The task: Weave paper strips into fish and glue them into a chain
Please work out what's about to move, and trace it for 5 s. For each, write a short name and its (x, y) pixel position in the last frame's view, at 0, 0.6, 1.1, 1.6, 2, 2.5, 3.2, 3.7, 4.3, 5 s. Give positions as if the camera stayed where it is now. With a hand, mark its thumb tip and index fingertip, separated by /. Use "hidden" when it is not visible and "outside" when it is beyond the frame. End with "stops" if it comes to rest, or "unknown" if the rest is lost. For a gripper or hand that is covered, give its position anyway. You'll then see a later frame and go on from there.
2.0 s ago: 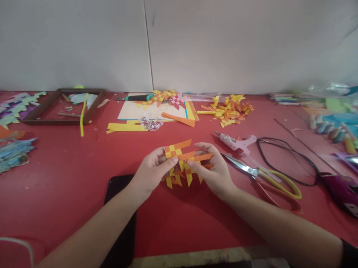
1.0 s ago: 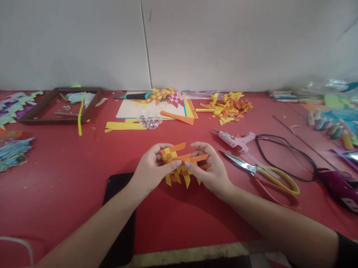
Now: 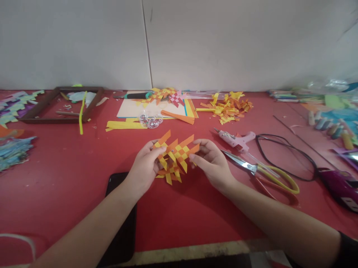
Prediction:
chain of woven yellow-orange paper fish: (172, 152) (173, 154) (173, 155) (180, 145) (176, 146) (172, 149) (172, 151) (172, 152) (169, 148) (153, 134)
left hand: (168, 147)/(165, 145) (173, 155)/(166, 146) (175, 156)/(169, 144) (168, 140)/(166, 141) (170, 144)/(166, 141) (174, 148)/(168, 143) (172, 148)/(163, 141) (178, 151)/(168, 143) (178, 153)/(167, 144) (168, 143)/(161, 147)
right hand: (189, 154)/(194, 146) (195, 156)/(198, 158) (196, 157)/(199, 156) (197, 147)/(201, 141) (186, 159)/(192, 145) (183, 164)/(189, 143) (185, 161)/(190, 144) (185, 161)/(191, 143) (184, 161)/(186, 164) (186, 157)/(186, 161)

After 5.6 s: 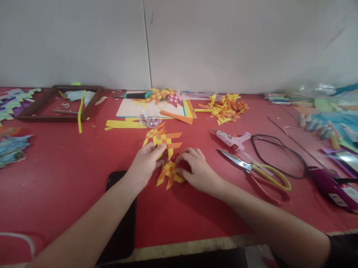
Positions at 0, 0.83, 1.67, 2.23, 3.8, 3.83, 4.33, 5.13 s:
woven yellow-orange paper fish: (170, 171) (177, 162) (182, 161) (182, 161) (188, 165) (189, 164) (186, 162) (186, 162)
pink hot glue gun: (232, 140) (232, 140) (232, 140) (232, 140) (232, 140) (232, 140) (232, 141) (210, 157)
left hand: (169, 143)/(163, 150) (173, 150)/(168, 147) (174, 152)/(171, 151) (179, 153)/(173, 148) (173, 151)/(168, 150) (172, 151)/(168, 150) (172, 150)/(165, 151) (171, 148)/(168, 146)
right hand: (180, 168)/(177, 166) (183, 157)/(181, 155) (183, 154)/(194, 148) (182, 155)/(193, 147) (188, 158)/(192, 153) (189, 158)/(193, 153) (240, 143)/(229, 138) (208, 156)/(206, 156)

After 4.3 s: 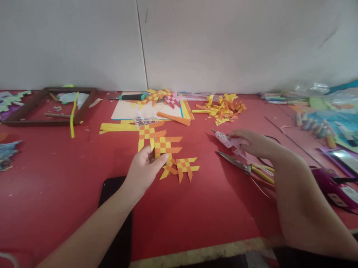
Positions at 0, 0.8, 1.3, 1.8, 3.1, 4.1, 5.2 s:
pink hot glue gun: (230, 142) (210, 162) (208, 162) (209, 162) (209, 163) (220, 139) (220, 141)
left hand: (170, 154)/(163, 155) (169, 152)/(166, 149) (170, 152)/(166, 148) (171, 154)/(167, 149) (170, 153)/(166, 150) (165, 148)/(159, 151) (175, 156)/(172, 150)
right hand: (239, 144)/(228, 139) (207, 160)/(205, 160) (207, 162)/(206, 161) (207, 161)/(207, 161) (207, 162)/(207, 161) (223, 143)/(212, 138) (183, 166)/(189, 152)

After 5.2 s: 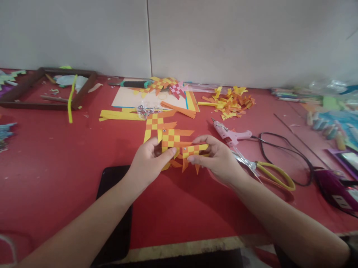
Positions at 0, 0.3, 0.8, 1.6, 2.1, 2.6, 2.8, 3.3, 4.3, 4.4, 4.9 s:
chain of woven yellow-orange paper fish: (163, 132) (160, 129) (161, 129) (165, 131) (166, 131) (167, 132) (167, 132) (166, 135) (162, 141) stops
left hand: (180, 148)/(175, 142) (177, 144)/(171, 141) (179, 144)/(177, 138) (181, 147)/(177, 143) (180, 148)/(176, 144) (181, 148)/(176, 144) (182, 149)/(177, 144) (183, 153)/(179, 147) (185, 153)/(187, 146) stops
right hand: (187, 158)/(193, 145) (189, 157)/(196, 153) (188, 157)/(194, 155) (186, 156)/(193, 152) (187, 156)/(191, 151) (187, 155)/(193, 155) (187, 155)/(194, 154) (188, 156)/(195, 156) (187, 159)/(194, 161) (186, 159)/(193, 161) (189, 158)/(193, 155)

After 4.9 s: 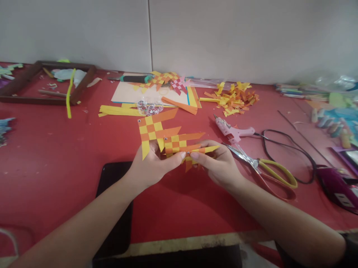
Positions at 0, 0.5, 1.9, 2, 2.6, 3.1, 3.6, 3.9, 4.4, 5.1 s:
chain of woven yellow-orange paper fish: (164, 136) (166, 137) (169, 138) (169, 138) (156, 129) (153, 125) (153, 121) stops
woven yellow-orange paper fish: (196, 153) (198, 154) (201, 160) (201, 160) (187, 146) (183, 146) (180, 145) (177, 145) (179, 141) (179, 147)
left hand: (187, 152)/(189, 143) (191, 153)/(190, 141) (193, 158)/(194, 151) (193, 157)/(193, 151) (181, 143)/(182, 143) (181, 145)/(176, 144) (179, 144)/(175, 138) (186, 150)/(175, 140) (182, 147)/(174, 140) (182, 142)/(169, 133)
right hand: (191, 154)/(195, 152) (192, 153)/(195, 154) (192, 156)/(195, 157) (191, 156)/(195, 157) (193, 145)/(196, 150) (195, 150)/(193, 150) (199, 144)/(192, 141) (194, 149)/(189, 144) (185, 148)/(187, 151) (224, 129)/(219, 143)

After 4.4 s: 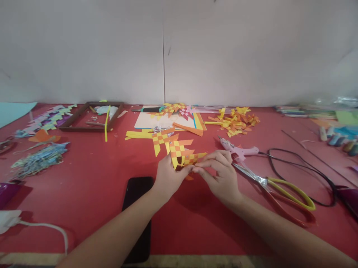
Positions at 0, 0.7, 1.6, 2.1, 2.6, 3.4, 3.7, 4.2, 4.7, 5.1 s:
chain of woven yellow-orange paper fish: (169, 144) (170, 145) (167, 145) (167, 143) (165, 142) (162, 139) stops
woven yellow-orange paper fish: (190, 159) (190, 164) (177, 153) (177, 151) (178, 151) stops
pink hot glue gun: (238, 150) (238, 150) (238, 150) (236, 151) (227, 163) (219, 170) (220, 170) (220, 169) (219, 170) (218, 172)
left hand: (193, 164)/(186, 159) (193, 160)/(181, 153) (181, 152)/(174, 152) (183, 153)/(175, 151) unknown
right hand: (195, 165)/(197, 168) (225, 149)/(223, 161) (216, 161)/(209, 159) (247, 154)/(235, 148) (223, 167)/(217, 162) (220, 170)/(217, 169) (221, 170)/(218, 170) stops

